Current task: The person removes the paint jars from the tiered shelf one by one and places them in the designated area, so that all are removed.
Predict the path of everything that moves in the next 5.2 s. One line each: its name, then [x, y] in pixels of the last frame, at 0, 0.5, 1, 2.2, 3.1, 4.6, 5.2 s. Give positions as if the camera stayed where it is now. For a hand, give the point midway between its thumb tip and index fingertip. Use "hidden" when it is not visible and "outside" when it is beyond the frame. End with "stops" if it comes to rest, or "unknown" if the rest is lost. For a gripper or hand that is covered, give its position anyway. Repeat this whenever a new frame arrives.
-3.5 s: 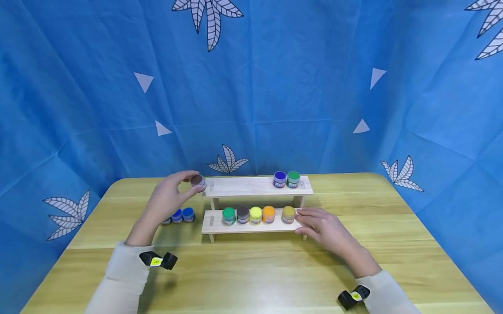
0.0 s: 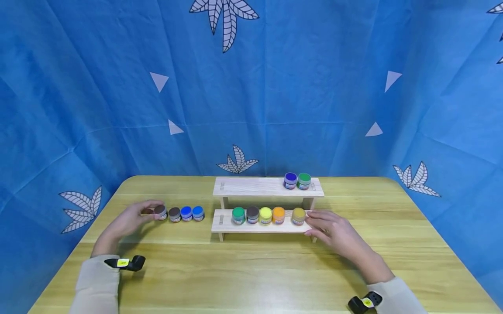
left hand: [165, 208] [168, 211] [168, 210] [215, 185] [260, 185] [296, 179] [295, 179]

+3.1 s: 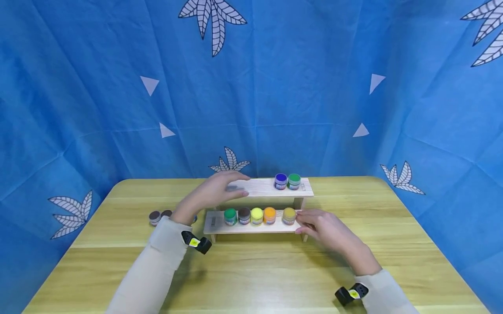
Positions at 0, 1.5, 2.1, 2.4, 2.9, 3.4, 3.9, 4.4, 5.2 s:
purple-lidded paint jar: [281, 181] [281, 180] [279, 180] [272, 179] [253, 177] [230, 176] [207, 182] [187, 187] [169, 194]
left hand: [251, 186] [286, 180] [286, 180] [279, 179] [260, 176] [238, 176] [216, 180] [196, 185] [175, 191]

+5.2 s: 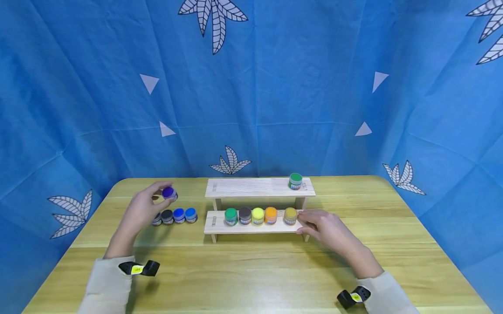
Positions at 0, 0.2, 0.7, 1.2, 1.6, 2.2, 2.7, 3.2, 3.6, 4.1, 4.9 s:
purple-lidded paint jar: [169, 194] [166, 194] [157, 196] [143, 201] [137, 204] [138, 214] [141, 216] stops
left hand: [175, 190] [173, 192] [164, 194] [150, 197] [144, 200] [146, 210] [149, 213] [151, 214] [148, 210] [152, 201] [183, 195]

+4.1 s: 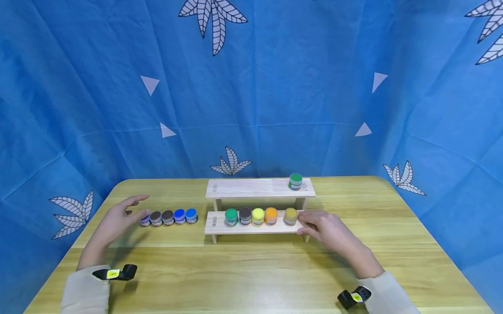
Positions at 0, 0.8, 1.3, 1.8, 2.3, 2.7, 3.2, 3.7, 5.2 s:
green-lidded paint jar: [296, 181] [296, 181] [296, 181] [296, 181] [296, 181] [296, 181] [296, 181] [296, 180] [277, 178]
left hand: [153, 202] [184, 196] [215, 183] [242, 179] [264, 178] [280, 176] [292, 177] [299, 178] [282, 176]

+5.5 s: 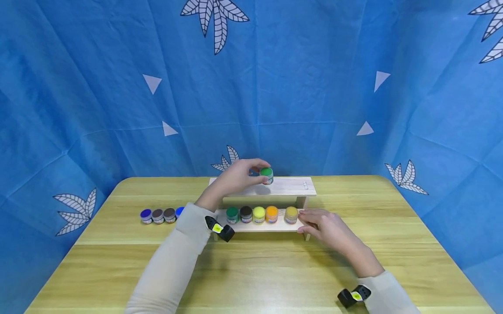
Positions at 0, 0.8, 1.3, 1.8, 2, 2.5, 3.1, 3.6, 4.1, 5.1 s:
green-lidded paint jar: [266, 175] [229, 174] [201, 178] [179, 185] [172, 189] [152, 195] [135, 205] [126, 212] [129, 214] [135, 214]
left hand: [271, 173] [233, 173] [207, 176] [186, 183] [177, 185] [158, 193] [139, 202] [132, 208] [135, 212] [143, 211]

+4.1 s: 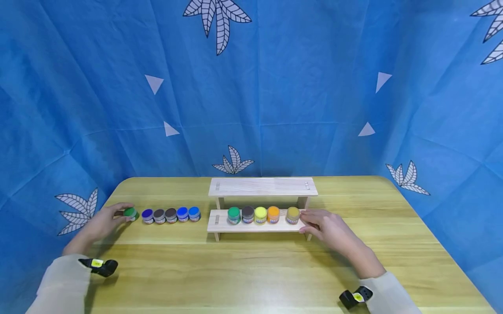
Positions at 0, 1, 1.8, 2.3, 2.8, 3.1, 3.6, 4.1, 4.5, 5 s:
left hand: [137, 211] [145, 211] [158, 199] [181, 200] [203, 206] [215, 208] [228, 210] [237, 213] stops

